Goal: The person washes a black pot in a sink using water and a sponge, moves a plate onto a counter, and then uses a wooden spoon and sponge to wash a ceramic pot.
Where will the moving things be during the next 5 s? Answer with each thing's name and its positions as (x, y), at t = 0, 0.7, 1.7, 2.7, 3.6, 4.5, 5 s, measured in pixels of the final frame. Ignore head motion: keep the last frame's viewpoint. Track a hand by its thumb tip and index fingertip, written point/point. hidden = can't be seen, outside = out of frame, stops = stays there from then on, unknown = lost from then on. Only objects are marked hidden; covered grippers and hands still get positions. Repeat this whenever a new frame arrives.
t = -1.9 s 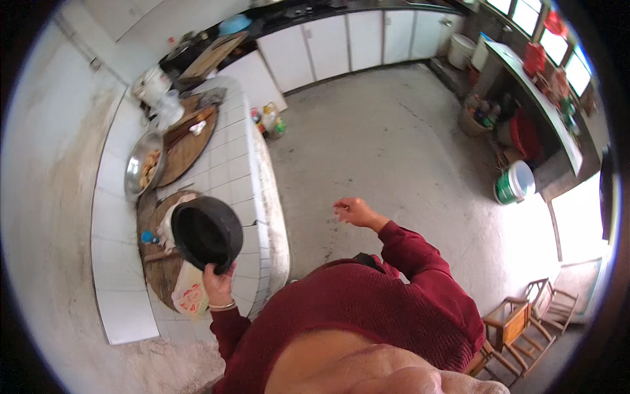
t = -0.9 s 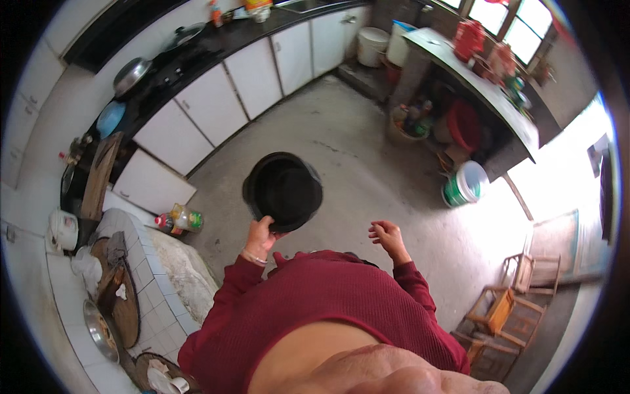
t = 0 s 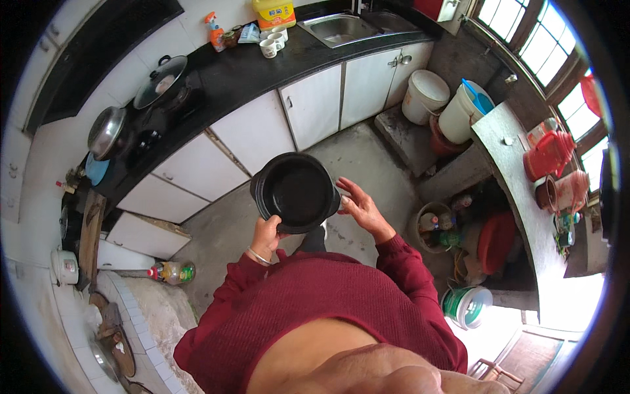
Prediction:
black ceramic pot with gold pattern: (294, 192) (341, 72) (335, 30) (333, 26) (328, 30) (336, 37) (336, 49)
brownish scrubbing sponge: hidden (356, 50) (356, 50) (356, 50) (348, 61) hidden hidden
left hand: (280, 219)/(284, 210) (325, 80)/(318, 73) (326, 32)/(328, 36) (330, 28)/(328, 32) (325, 31)/(313, 34) (331, 37)/(319, 39) (326, 50)/(313, 47)
right hand: (344, 199)/(343, 180) (361, 78)/(364, 72) (373, 17)/(370, 20) (361, 19)/(359, 20) (352, 60)/(349, 61) (329, 42)/(325, 42) (333, 55)/(330, 57)

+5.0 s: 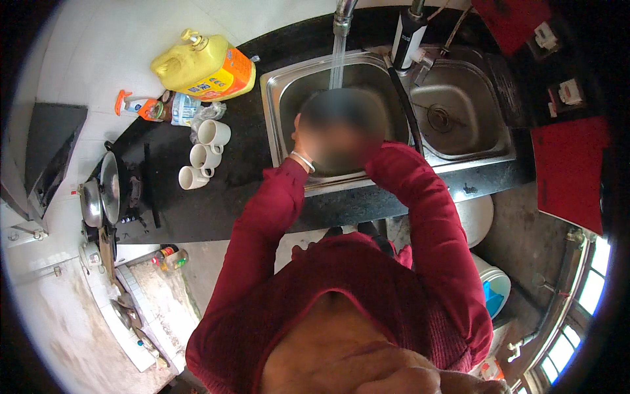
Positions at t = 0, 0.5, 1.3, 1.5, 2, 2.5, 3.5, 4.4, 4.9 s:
black ceramic pot with gold pattern: (338, 123) (328, 114) (329, 108) (333, 107) (332, 120) (328, 119) (328, 125) stops
brownish scrubbing sponge: hidden hidden hidden hidden (350, 126) (338, 103) (335, 127) hidden hidden
left hand: (315, 129)/(297, 113) (310, 119)/(293, 108) (304, 108)/(294, 98) (314, 114)/(300, 103) (323, 128)/(299, 114) (313, 135)/(298, 114) (310, 139)/(300, 120) (311, 141)/(308, 117) (312, 141)/(302, 122)
right hand: (325, 139)/(321, 138) (338, 131)/(331, 123) (345, 141)/(338, 122) (331, 137)/(331, 129) (368, 139)/(357, 132) (343, 118)/(338, 112) (338, 139)/(338, 139) (317, 135)/(299, 124) (344, 110)/(340, 96)

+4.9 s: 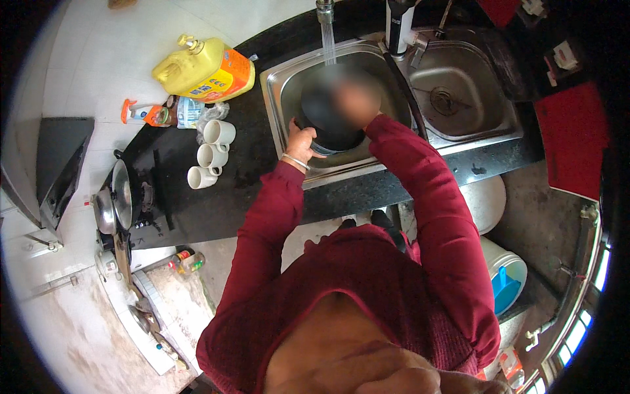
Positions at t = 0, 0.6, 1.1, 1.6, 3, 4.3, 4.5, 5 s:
black ceramic pot with gold pattern: (332, 116) (333, 115) (334, 115) (327, 109) (323, 116) (327, 91) (334, 93) (340, 96)
brownish scrubbing sponge: hidden hidden hidden (340, 126) (306, 100) (360, 125) hidden hidden
left hand: (314, 134)/(304, 116) (320, 132)/(305, 113) (316, 133)/(303, 112) (311, 121)/(295, 106) (309, 129)/(293, 110) (317, 112)/(318, 104) (321, 106)/(323, 108) (320, 106)/(317, 106)
right hand: (343, 101)/(339, 88) (317, 101)/(317, 92) (323, 112)/(316, 108) (340, 129)/(342, 127) (310, 113)/(305, 110) (348, 106)/(356, 112) (360, 103)/(371, 103) (369, 103)/(374, 79)

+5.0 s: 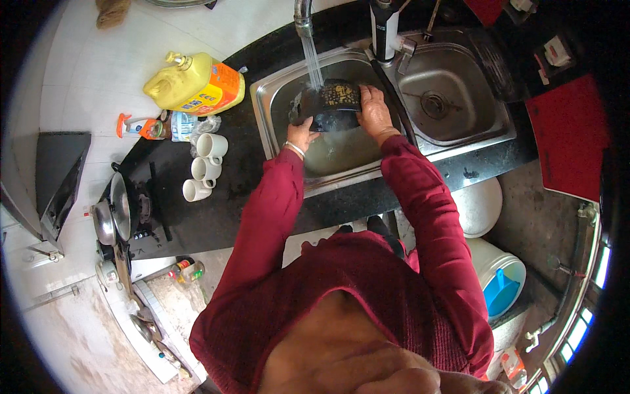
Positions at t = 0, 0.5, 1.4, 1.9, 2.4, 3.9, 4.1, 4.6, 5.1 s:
black ceramic pot with gold pattern: (330, 105) (318, 125) (297, 119) (303, 116) (306, 105) (247, 92) (241, 91) (234, 109) (241, 141)
brownish scrubbing sponge: hidden hidden (296, 112) (313, 109) (329, 106) (349, 121) (349, 127) (351, 139) (351, 139)
left hand: (310, 116)/(308, 115) (299, 127)/(283, 106) (282, 132)/(268, 117) (292, 135)/(277, 121) (299, 124)/(286, 111) (240, 122)/(209, 106) (234, 124)/(201, 108) (232, 140)/(217, 128) (242, 168)/(237, 155)
right hand: (359, 111)/(363, 86) (336, 106)/(337, 99) (308, 122)/(298, 116) (297, 134)/(294, 132) (338, 107)/(333, 102) (355, 116)/(350, 114) (354, 119)/(351, 116) (361, 95)/(356, 93) (358, 109)/(353, 108)

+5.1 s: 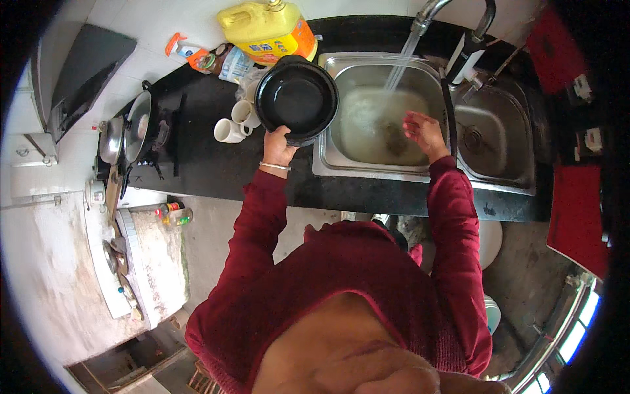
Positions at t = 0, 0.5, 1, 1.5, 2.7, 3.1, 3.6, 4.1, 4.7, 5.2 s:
black ceramic pot with gold pattern: (296, 100) (321, 94) (367, 101) (325, 90) (354, 100) (200, 118) (172, 122) (200, 110) stops
left hand: (288, 127)/(286, 113) (304, 125)/(281, 98) (333, 124)/(303, 91) (304, 134)/(264, 108) (301, 135)/(245, 102) (209, 153)/(179, 136) (194, 141)/(188, 140) (202, 126)/(209, 122) (205, 124)/(213, 121) (188, 228)/(193, 223)
right hand: (414, 115)/(408, 113) (357, 115)/(352, 110) (386, 95)/(371, 91) (373, 102)/(365, 110) (360, 78)/(357, 72) (280, 101)/(273, 93) (308, 154)/(304, 147) (338, 185)/(338, 177) (329, 186)/(328, 179) (273, 185)/(272, 183)

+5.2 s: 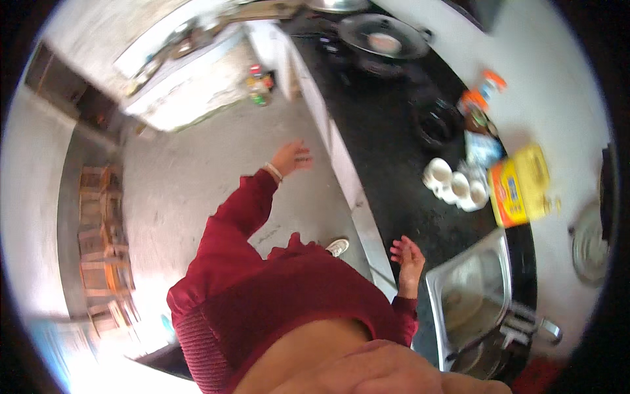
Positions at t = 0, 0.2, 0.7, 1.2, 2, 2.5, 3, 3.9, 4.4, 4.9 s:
white ceramic lid: hidden hidden (148, 72) (148, 72) (148, 72) (148, 72) (150, 74) (121, 85) (114, 140) (133, 198)
left hand: (299, 145)/(303, 145) (239, 192)/(243, 190) (180, 198)/(187, 196) (160, 193)/(165, 193) (134, 170)/(139, 172) (136, 174)/(140, 177) (130, 147)/(133, 150) (121, 126)/(122, 129) (139, 140)/(139, 147) (168, 156)/(171, 165)
right hand: (408, 245)/(404, 239) (376, 225)/(372, 221) (293, 162)/(295, 163) (244, 123)/(247, 124) (167, 83)/(168, 84) (152, 71)/(154, 68) (149, 74)/(150, 70) (122, 82)/(121, 86) (112, 139)/(114, 142) (134, 193)/(139, 193)

